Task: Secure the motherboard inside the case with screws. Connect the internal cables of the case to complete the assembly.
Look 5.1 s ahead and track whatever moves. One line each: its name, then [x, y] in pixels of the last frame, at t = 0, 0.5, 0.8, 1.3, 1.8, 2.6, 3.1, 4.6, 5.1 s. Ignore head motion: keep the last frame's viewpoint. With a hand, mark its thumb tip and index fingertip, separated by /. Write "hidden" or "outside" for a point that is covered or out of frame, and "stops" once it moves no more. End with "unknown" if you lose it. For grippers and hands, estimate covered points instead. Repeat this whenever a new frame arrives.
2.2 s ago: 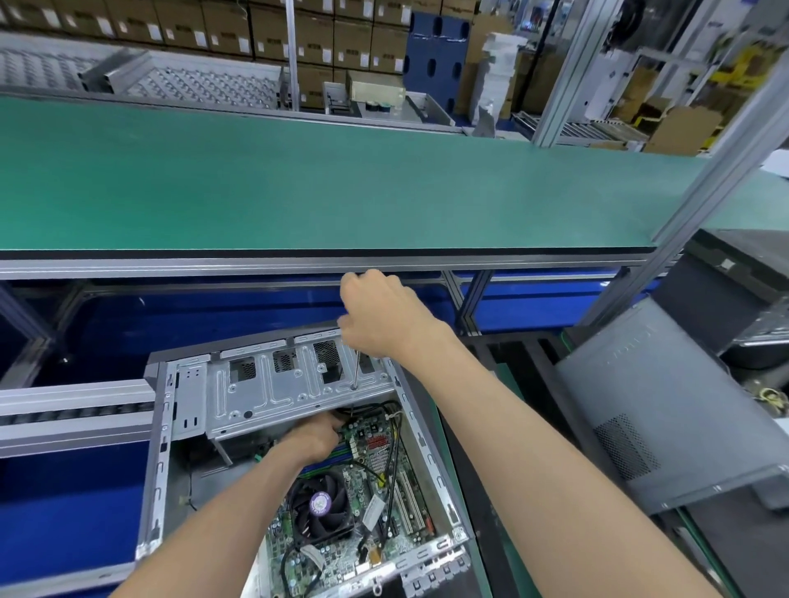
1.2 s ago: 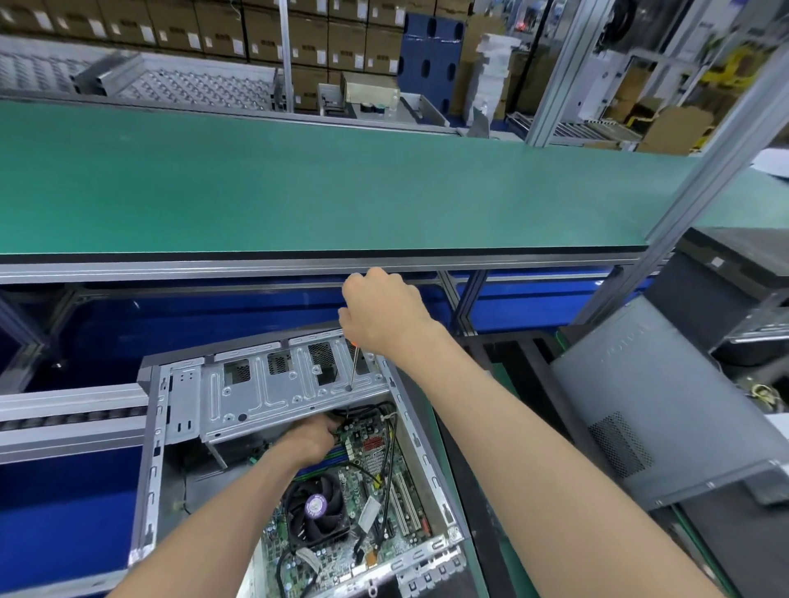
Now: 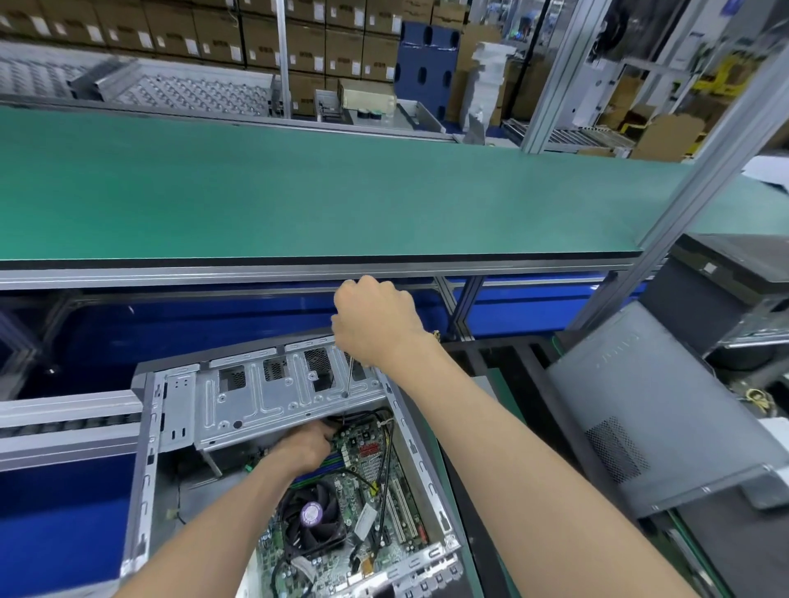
orange-handled long screwdriver: [351, 364] [348, 359] [350, 364] [349, 366] [353, 357] [362, 337] [374, 334] [387, 378] [454, 453]
left hand: [317, 443]/[333, 426] [317, 442]/[333, 427] [318, 442]/[334, 426] [318, 442]/[334, 426] [316, 442]/[333, 426] [341, 417]/[339, 421] [341, 423]/[324, 429] [387, 377]/[400, 398] [380, 447]/[379, 477]
right hand: [346, 311]/[350, 308] [333, 308]/[346, 305] [346, 315]/[350, 308] [348, 328]/[349, 315] [346, 311]/[353, 308] [347, 254]/[364, 229] [358, 234]/[375, 205] [403, 426]/[409, 443] [460, 473]/[470, 493]

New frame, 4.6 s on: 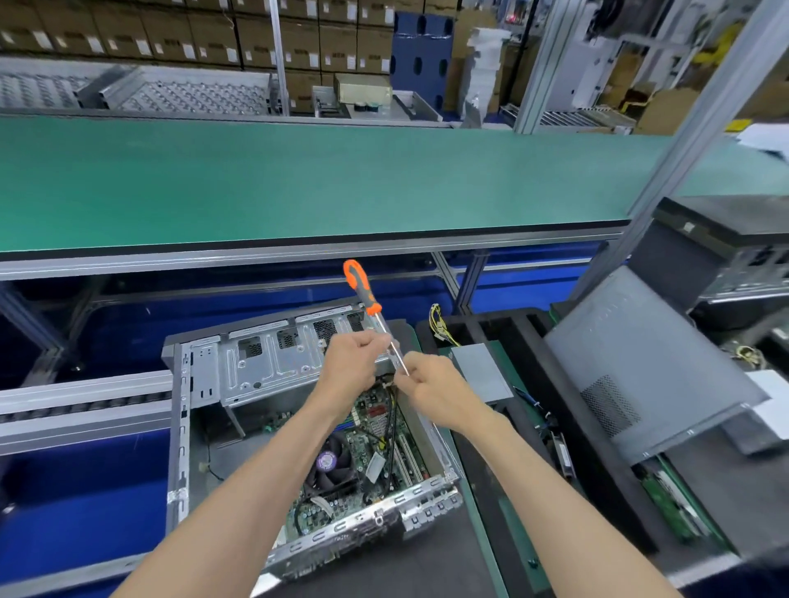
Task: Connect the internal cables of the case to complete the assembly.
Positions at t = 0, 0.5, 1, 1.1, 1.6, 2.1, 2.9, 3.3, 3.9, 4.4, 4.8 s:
orange-handled long screwdriver: [385, 327] [450, 400] [432, 418] [431, 419] [464, 543] [464, 543] [464, 543] [464, 543] [464, 543] hidden hidden
left hand: [386, 333]/[399, 349] [384, 399]/[384, 424] [395, 411]/[387, 421] [396, 413]/[384, 426] [391, 419]/[389, 428] [304, 374]/[353, 387] [330, 389]/[353, 399] [360, 401]/[372, 407] [380, 390]/[382, 398] [370, 421]/[376, 422] [382, 423]/[380, 425]
right hand: [402, 374]/[408, 387] [458, 420]/[467, 436] [457, 465]/[451, 463] [458, 476]/[451, 459] [431, 386]/[445, 409] [340, 419]/[335, 417] [360, 393]/[361, 403] [435, 372]/[435, 380] [459, 375]/[461, 381] [376, 441]/[379, 433] [387, 442]/[391, 436]

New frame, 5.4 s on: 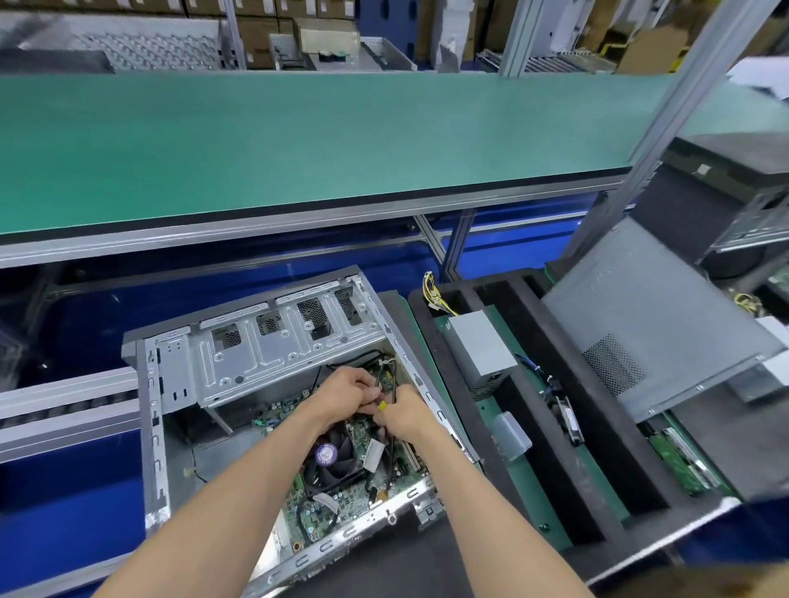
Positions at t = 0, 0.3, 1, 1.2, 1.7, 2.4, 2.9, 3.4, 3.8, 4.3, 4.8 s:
black cable with green connector: [260, 422] [260, 422] [294, 396] [304, 390] [301, 383] [365, 409] [359, 397] [339, 403] [307, 395] [289, 398] [288, 397]
black cable with yellow connector: [381, 404] [386, 400] [374, 419] [371, 418] [373, 419] hidden hidden hidden hidden hidden hidden
left hand: [374, 390]/[374, 394] [387, 395]/[387, 385] [317, 359]/[332, 381] [310, 391]/[300, 390] [303, 381]/[295, 385] [350, 376]/[357, 362] [356, 384]/[361, 373] [330, 386]/[329, 383] [308, 398]/[305, 396] [289, 411]/[281, 395] [293, 409]/[279, 396]
right hand: [383, 414]/[391, 398] [396, 403]/[398, 397] [395, 404]/[402, 397] [393, 404]/[402, 387] [389, 404]/[391, 405] [384, 403]/[385, 394] [375, 400]/[374, 398] [380, 409]/[386, 413] [323, 399]/[307, 383] [303, 389]/[295, 391] [296, 390]/[286, 394]

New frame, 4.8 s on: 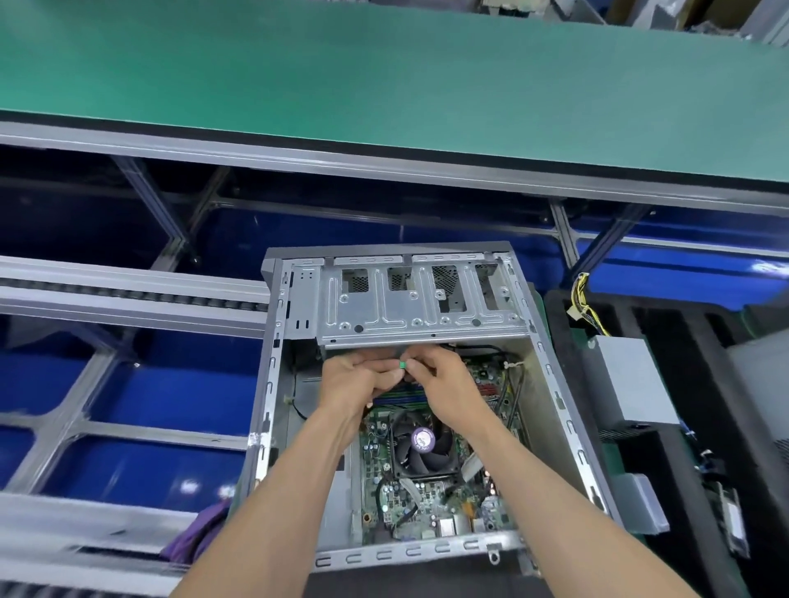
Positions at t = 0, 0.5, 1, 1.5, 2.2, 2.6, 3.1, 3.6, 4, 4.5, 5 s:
black cable with green connector: [402, 365] [378, 374] [373, 374] [380, 380] [369, 372] [363, 374] [360, 377] [362, 381] [359, 382] stops
left hand: [401, 378]/[389, 359] [359, 378]/[364, 370] [353, 406]/[351, 390] [346, 412]/[346, 416] [357, 407]/[357, 372] [349, 407]/[355, 372] [348, 404]/[351, 372] [349, 405]/[351, 371] [353, 400]/[356, 374] stops
right hand: [410, 360]/[399, 361] [389, 365]/[383, 364] [377, 362]/[381, 363] [389, 371]/[386, 371] [376, 362]/[380, 367] [368, 365]/[365, 365] [371, 372]/[371, 371] [372, 370]/[371, 370] [368, 372]/[369, 372] [363, 375]/[360, 361] [364, 369]/[359, 365]

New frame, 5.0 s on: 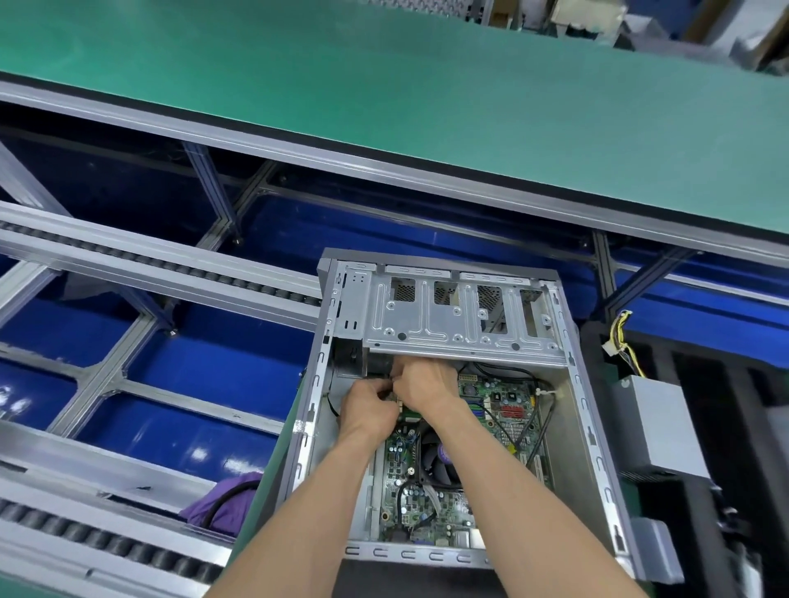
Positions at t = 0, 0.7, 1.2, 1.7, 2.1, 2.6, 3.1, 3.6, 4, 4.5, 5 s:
black cable with yellow connector: hidden hidden hidden hidden hidden hidden [494, 405] [476, 472] [467, 469] [470, 458] [469, 445]
black cable with white label: hidden hidden hidden hidden hidden hidden hidden hidden [504, 472] [497, 433] [490, 396]
left hand: [386, 406]/[394, 377] [419, 377]/[417, 401] [435, 381]/[438, 396] [452, 399]/[455, 408] [491, 381]/[508, 370] [518, 387]/[533, 378] [490, 389]/[498, 396] [498, 369]/[493, 392] [506, 390]/[484, 409] [434, 352]/[447, 353] [476, 372]/[462, 390]
right hand: [399, 374]/[393, 369] [492, 436]/[490, 407] [503, 407]/[489, 415] [476, 395]/[481, 418] [509, 434]/[510, 446] [516, 423]/[529, 405] [524, 423]/[518, 419] [495, 424]/[487, 437] [525, 399]/[506, 405] [508, 404]/[499, 384] [515, 400]/[502, 392]

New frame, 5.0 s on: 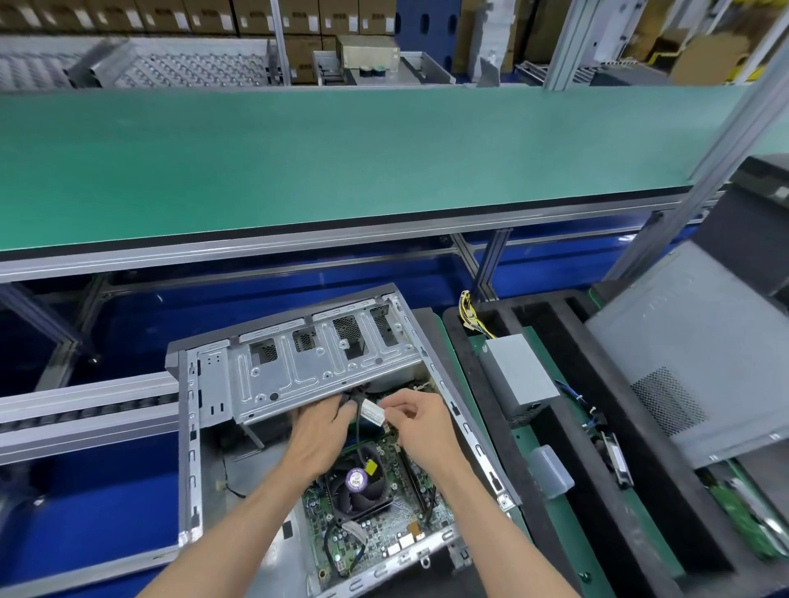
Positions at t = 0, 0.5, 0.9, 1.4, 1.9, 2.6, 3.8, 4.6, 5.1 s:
black cable with white label: [372, 412] [367, 406] [381, 402] [371, 424] [377, 420] [380, 416] [387, 402] hidden hidden
left hand: [351, 397]/[347, 419] [361, 399]/[355, 418] [378, 403]/[388, 383] [384, 401]/[385, 389] [383, 403]/[385, 393] [381, 396]/[388, 391] [369, 393]/[384, 388] [393, 381]/[389, 378] [413, 383]/[413, 377]
right hand: [390, 407]/[377, 405] [390, 407]/[387, 394] [384, 401]/[377, 395] [382, 402]/[390, 394] [381, 403]/[390, 398] [386, 397]/[389, 398] [391, 431]/[413, 370] [390, 421]/[407, 379] [387, 430]/[410, 377]

